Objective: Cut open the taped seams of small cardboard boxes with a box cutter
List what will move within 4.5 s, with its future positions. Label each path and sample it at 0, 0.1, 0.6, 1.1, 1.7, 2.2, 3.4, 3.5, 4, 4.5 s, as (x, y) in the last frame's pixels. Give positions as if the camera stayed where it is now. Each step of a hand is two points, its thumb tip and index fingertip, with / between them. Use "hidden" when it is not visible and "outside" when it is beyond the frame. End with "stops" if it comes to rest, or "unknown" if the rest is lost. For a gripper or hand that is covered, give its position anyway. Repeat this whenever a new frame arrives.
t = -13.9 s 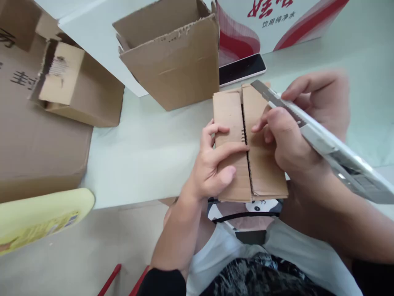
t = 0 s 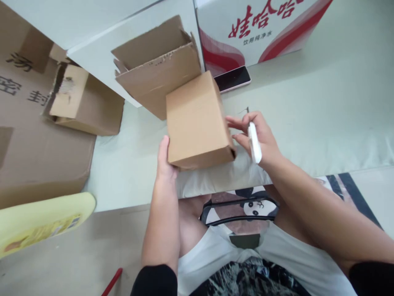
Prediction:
small brown cardboard box: (198, 122) (199, 122) (204, 130) (205, 130) (205, 130) (208, 133) (212, 139) stops
white box cutter: (254, 141) (251, 147) (285, 121) (276, 126) (274, 130) (285, 130) (300, 127) (299, 127) (298, 126) (296, 125)
right hand: (231, 137)/(243, 127) (228, 142)/(238, 133) (275, 101)/(257, 112) (244, 116)/(246, 119) (242, 118)/(243, 121) (251, 125)/(250, 126) (266, 126)/(266, 130) (265, 127)/(265, 130) (265, 120)/(264, 130) (264, 119)/(265, 130)

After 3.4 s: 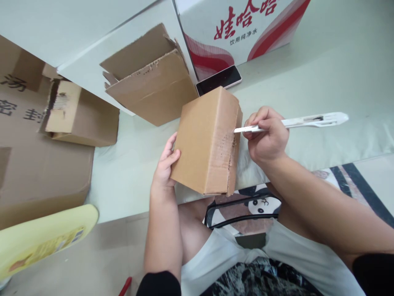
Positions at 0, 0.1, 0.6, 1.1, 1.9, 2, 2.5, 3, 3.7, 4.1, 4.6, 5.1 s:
white box cutter: (292, 123) (291, 124) (289, 122) (288, 121) (284, 122) (283, 123) (283, 122) (282, 121) (281, 121) stops
left hand: (181, 149)/(179, 134) (182, 149)/(179, 134) (183, 148)/(180, 136) (183, 148)/(180, 136) (181, 146)/(180, 139) (181, 146)/(180, 140) stops
right hand: (258, 125)/(258, 129) (257, 126)/(258, 130) (256, 119)/(257, 129) (255, 118)/(257, 129) (255, 114)/(255, 127) (254, 118)/(255, 127) (254, 115)/(254, 127) (253, 117)/(254, 127) (253, 118)/(253, 126) (252, 119)/(254, 127) (252, 120)/(254, 128) (252, 114)/(254, 127)

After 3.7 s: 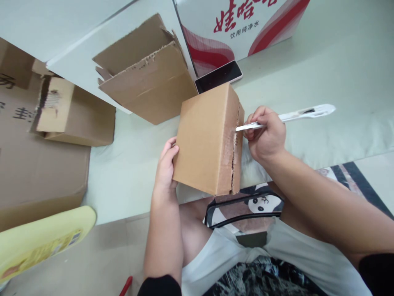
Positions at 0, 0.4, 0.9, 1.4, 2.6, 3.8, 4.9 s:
white box cutter: (286, 118) (285, 117) (284, 118) (283, 118) (284, 119) (284, 118) (297, 120)
left hand: (180, 145)/(178, 141) (179, 145)/(178, 141) (178, 145)/(178, 141) (178, 145)/(178, 142) (178, 145)/(178, 141) (180, 146)/(178, 141) (177, 145)/(169, 140)
right hand: (256, 115)/(256, 124) (255, 116)/(256, 124) (255, 117)/(256, 125) (255, 111)/(256, 125) (255, 114)/(256, 124) (255, 114)/(256, 125) (265, 103)/(270, 112)

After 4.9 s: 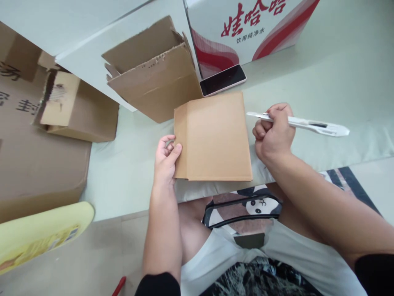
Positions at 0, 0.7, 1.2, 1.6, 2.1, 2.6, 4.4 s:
small brown cardboard box: (213, 137) (198, 130) (191, 128) (196, 129) (201, 134) (199, 133) (202, 135)
white box cutter: (299, 123) (264, 133) (256, 143) (258, 140) (264, 133) (260, 134) (250, 140)
left hand: (182, 143)/(173, 138) (166, 142)/(160, 142) unknown
right hand: (268, 106)/(273, 115) (239, 122)/(244, 119) (230, 131)/(236, 126) (234, 129)/(239, 124) (241, 121)/(245, 118) (234, 123)/(240, 122) (226, 135)/(232, 130)

